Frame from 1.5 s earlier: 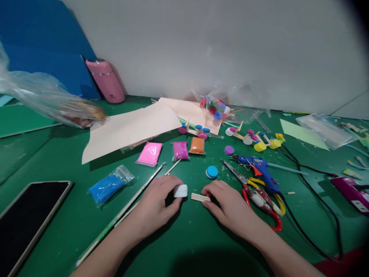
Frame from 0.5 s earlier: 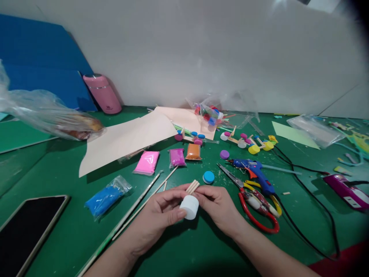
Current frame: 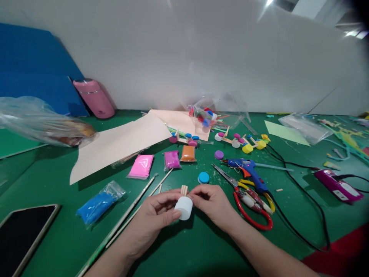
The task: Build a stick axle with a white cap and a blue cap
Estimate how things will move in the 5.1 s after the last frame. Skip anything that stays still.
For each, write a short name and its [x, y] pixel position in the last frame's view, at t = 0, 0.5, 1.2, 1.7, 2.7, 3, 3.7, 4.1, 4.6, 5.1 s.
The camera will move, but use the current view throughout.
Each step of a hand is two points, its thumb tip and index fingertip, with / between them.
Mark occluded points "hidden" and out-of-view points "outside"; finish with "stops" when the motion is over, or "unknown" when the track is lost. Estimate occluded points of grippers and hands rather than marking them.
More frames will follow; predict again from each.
blue hot glue gun: [247, 169] [246, 168] [233, 177] [229, 186] [231, 186] [231, 186] [229, 185] [231, 186] [233, 179] [257, 168]
right hand: [188, 196]/[186, 201] [252, 179]/[254, 169] [236, 194]/[233, 184] [231, 205]/[229, 202] [235, 207]/[229, 203] [235, 207]/[229, 203] [234, 206]/[228, 202] [235, 206]/[229, 200] [236, 200]/[231, 194] [263, 176]/[266, 175]

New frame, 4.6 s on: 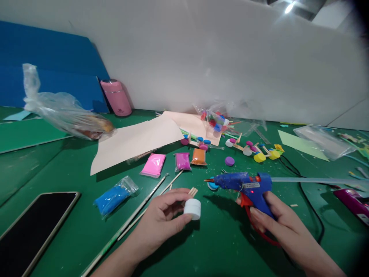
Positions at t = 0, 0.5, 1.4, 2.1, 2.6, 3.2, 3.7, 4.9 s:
white bottle cap: [193, 209] [193, 209] [193, 230] [191, 229] [189, 224] [184, 203] [186, 196] [187, 199]
bundle of short wooden sticks: [192, 194] [192, 194] [199, 207] [203, 215] [203, 213] [211, 192] [203, 193] [201, 198]
blue hot glue gun: [249, 187] [270, 178] stops
left hand: [193, 216]/[195, 199] [194, 215]/[195, 199] [185, 234]/[193, 213] [184, 233]/[195, 212] [183, 226]/[194, 211] [181, 209]/[186, 195] [185, 203]/[191, 195] [187, 205]/[193, 197]
right hand: [251, 208]/[244, 202] [277, 187]/[279, 187] [203, 215]/[191, 206] [204, 219]/[201, 213] [205, 219]/[200, 211] [213, 194]/[209, 188] [205, 191]/[201, 196] [204, 195]/[198, 200]

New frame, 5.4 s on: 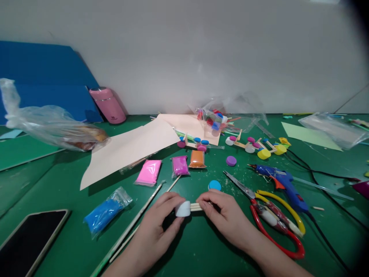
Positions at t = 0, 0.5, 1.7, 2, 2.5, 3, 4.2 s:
right hand: [202, 203]/[197, 209] [201, 203]/[197, 211] [202, 204]/[197, 210] [201, 204]/[196, 211] [200, 204]/[196, 210] [200, 203]/[196, 210] [196, 212]/[191, 210]

